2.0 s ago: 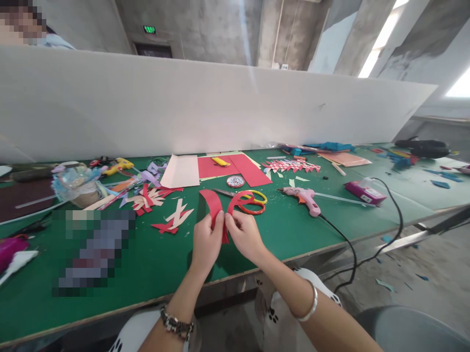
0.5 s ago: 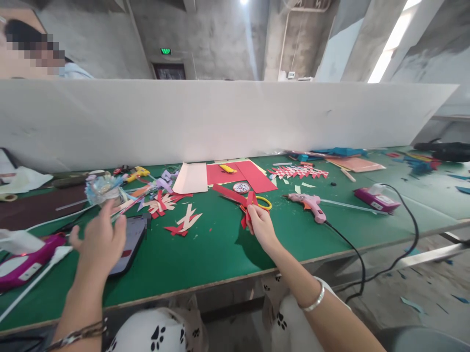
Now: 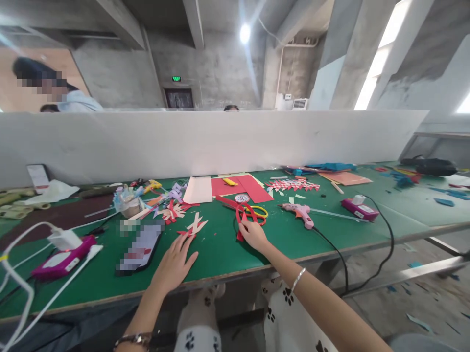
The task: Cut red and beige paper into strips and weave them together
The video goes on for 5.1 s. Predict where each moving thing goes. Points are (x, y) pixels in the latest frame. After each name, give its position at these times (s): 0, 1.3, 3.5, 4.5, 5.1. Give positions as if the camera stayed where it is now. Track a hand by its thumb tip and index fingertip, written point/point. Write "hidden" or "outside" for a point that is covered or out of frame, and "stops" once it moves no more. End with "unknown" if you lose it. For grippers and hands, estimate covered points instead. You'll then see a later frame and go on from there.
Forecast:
long red paper strip: (236, 207) (234, 202) (240, 212) (229, 213) (210, 201)
curved red paper strip: (244, 209) (241, 203) (248, 208) (239, 219) (238, 186)
left hand: (195, 251)/(193, 236) (217, 248)/(224, 231) (215, 242)/(218, 227) (225, 204)/(225, 208) (208, 193)/(207, 192)

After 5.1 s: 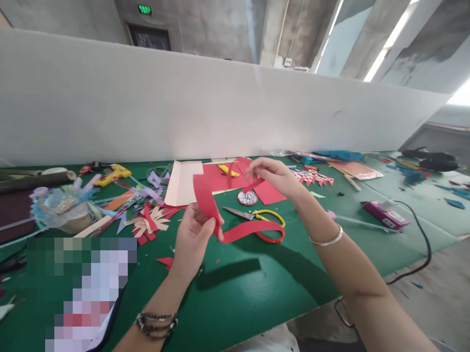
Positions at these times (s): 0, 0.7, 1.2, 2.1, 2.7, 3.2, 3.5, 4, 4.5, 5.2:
long red paper strip: (218, 230) (196, 256) (240, 278) (232, 272) (226, 268) (230, 270) (229, 269) stops
small bunch of red and beige paper pieces: (167, 262) (167, 262) (167, 262) (167, 262) (174, 217) (181, 215) stops
left hand: (214, 215)/(210, 211) (211, 243)/(209, 226) (233, 299)/(242, 278) (211, 283)/(224, 287) (211, 277)/(217, 281) (216, 278)/(217, 286) (212, 273)/(210, 284) (210, 273)/(204, 286) (211, 272)/(203, 286) (191, 279)/(187, 287)
right hand: (258, 168)/(250, 172) (257, 188)/(252, 180) (254, 269)/(255, 274) (230, 229)/(225, 219) (176, 211)/(176, 202) (236, 274)/(234, 276) (233, 266)/(238, 269) (233, 266)/(241, 269) (233, 265)/(242, 268) (234, 261)/(241, 264)

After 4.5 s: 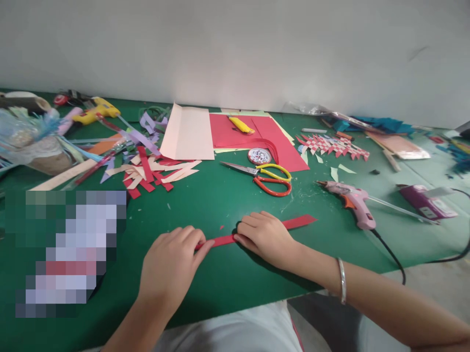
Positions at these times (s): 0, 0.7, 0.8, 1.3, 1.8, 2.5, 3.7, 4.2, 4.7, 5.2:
long red paper strip: (232, 239) (232, 235) (232, 235) (233, 234) (232, 234) (236, 232) (241, 228) (239, 228) (240, 228) (249, 217)
left hand: (210, 239)/(199, 252) (185, 246)/(181, 252) (190, 244)/(187, 248) (190, 248)/(188, 255) (190, 244)/(185, 254) (198, 255)/(192, 260) (195, 248)/(189, 260) (192, 245)/(184, 259) (185, 254)/(178, 261) (190, 249)/(184, 261)
right hand: (235, 235)/(245, 238) (237, 231)/(245, 234) (238, 229)/(242, 232) (218, 240)/(223, 240) (215, 240)/(224, 238) (211, 253)/(217, 248) (209, 244)/(216, 243) (209, 243)/(220, 240) stops

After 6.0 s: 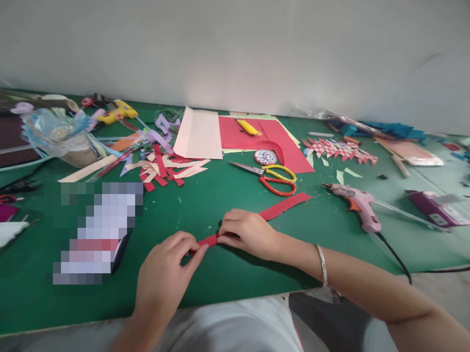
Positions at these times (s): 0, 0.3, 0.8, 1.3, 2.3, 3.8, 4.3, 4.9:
long red paper strip: (248, 223) (249, 222) (253, 216) (254, 214) (252, 221) (245, 222) stops
left hand: (203, 244)/(195, 258) (199, 241)/(191, 257) (199, 238)/(192, 253) (190, 247)/(186, 256) (205, 243)/(203, 247) (198, 237)/(193, 247) (196, 232)/(193, 244) (198, 233)/(193, 244)
right hand: (217, 241)/(221, 241) (216, 239)/(225, 237) (217, 237)/(226, 235) (216, 237)/(225, 235) (222, 236)/(227, 237) (221, 231)/(225, 233) (219, 228)/(227, 229) (219, 228)/(227, 229)

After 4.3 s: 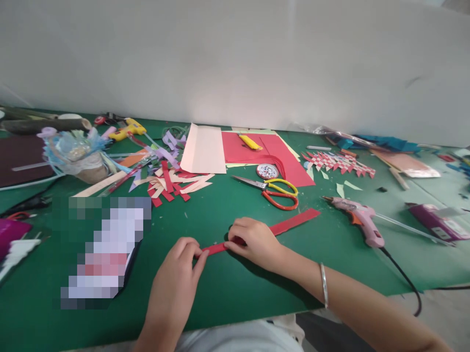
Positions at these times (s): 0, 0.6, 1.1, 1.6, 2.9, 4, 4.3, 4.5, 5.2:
left hand: (204, 249)/(201, 261) (206, 250)/(201, 261) (201, 260)/(214, 249) (236, 288)/(228, 251) (252, 296)/(240, 251) (242, 257)/(240, 238) (237, 244)/(236, 250) (234, 242)/(232, 249) (241, 239)/(237, 244)
right hand: (226, 244)/(233, 245) (226, 244)/(233, 244) (225, 244)/(233, 244) (225, 244)/(233, 244) (250, 239)/(254, 241) (249, 239)/(253, 240) (251, 242)/(253, 243) (259, 239)/(262, 241) (256, 235)/(263, 237)

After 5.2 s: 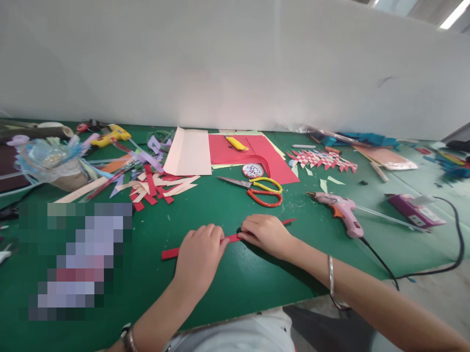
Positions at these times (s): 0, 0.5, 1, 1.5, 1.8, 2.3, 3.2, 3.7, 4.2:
long red paper strip: (232, 239) (232, 238) (229, 238) (227, 237) (226, 239) (234, 238) (218, 243) stops
left hand: (223, 238)/(220, 244) (204, 243)/(199, 252) (170, 251)/(178, 240) (107, 233)/(101, 209) (210, 241)/(213, 224) (230, 237)/(230, 241) (236, 236)/(233, 244) (237, 237)/(236, 237) (233, 237)/(246, 228)
right hand: (239, 234)/(247, 236) (239, 233)/(247, 235) (240, 234)/(247, 236) (240, 233)/(247, 236) (236, 235)/(243, 236) (259, 234)/(260, 237) (261, 232)/(269, 236) (264, 229)/(272, 233) (283, 221)/(288, 228)

